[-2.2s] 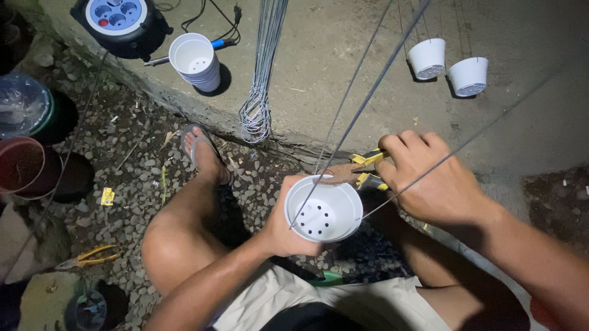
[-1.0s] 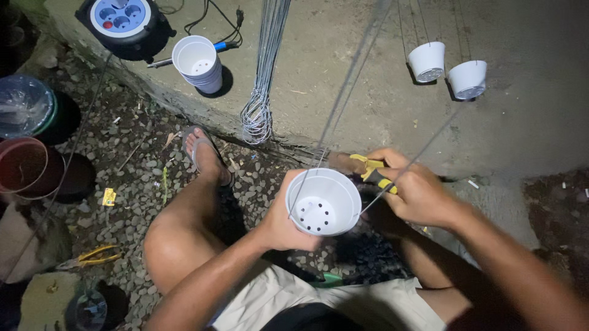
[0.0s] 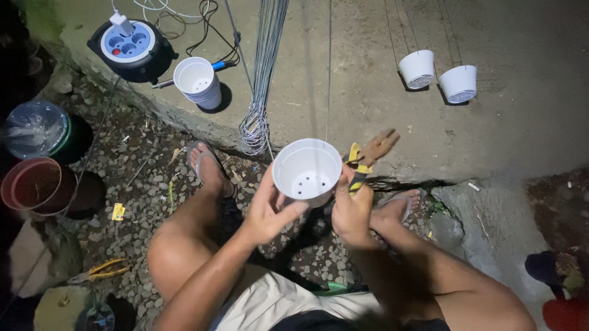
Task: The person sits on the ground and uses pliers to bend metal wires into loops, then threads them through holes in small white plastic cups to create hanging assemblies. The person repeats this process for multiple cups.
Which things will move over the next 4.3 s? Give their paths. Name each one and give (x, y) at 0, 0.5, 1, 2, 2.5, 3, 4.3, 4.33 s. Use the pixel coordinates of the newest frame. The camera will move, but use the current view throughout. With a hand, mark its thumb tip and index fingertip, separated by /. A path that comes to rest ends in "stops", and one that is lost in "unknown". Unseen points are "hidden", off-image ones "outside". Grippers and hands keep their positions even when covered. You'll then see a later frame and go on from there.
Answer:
white plastic cup with hanger wires: (306, 171) (296, 184) (297, 189) (304, 208) (308, 210) (307, 210) stops
rusty pliers with yellow-black handles: (364, 160) (352, 179) (360, 201) (348, 170) (343, 173) (343, 171) (342, 165) (343, 165)
left hand: (304, 211)/(287, 160) (310, 219)/(285, 152) (317, 236)/(288, 163) (311, 243)/(297, 182) (309, 244)/(302, 184) (313, 247)/(302, 183) (314, 236)/(300, 180) (314, 236)/(301, 180)
right hand: (340, 177)/(331, 163) (320, 211)/(322, 172) (310, 221)/(323, 194) (371, 169)/(364, 143) (371, 193)/(369, 164) (369, 173)/(362, 158) (367, 170)/(361, 134) (368, 171)/(363, 137)

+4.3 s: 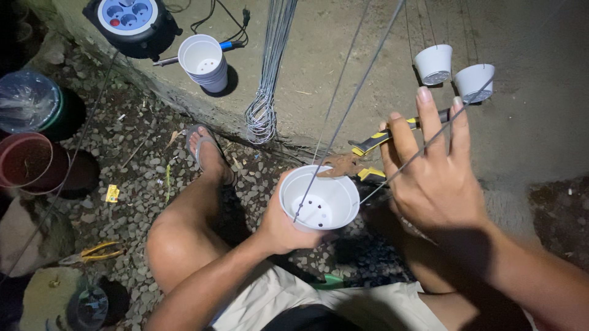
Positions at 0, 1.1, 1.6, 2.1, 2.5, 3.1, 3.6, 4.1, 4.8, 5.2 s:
right hand: (389, 168)/(387, 132) (388, 176)/(378, 144) (388, 174)/(380, 148) (390, 176)/(381, 151) (389, 172)/(380, 148) (389, 173)/(377, 155) (391, 171)/(377, 156) (393, 175)/(385, 165) (394, 178)/(390, 172) (394, 179)/(393, 176)

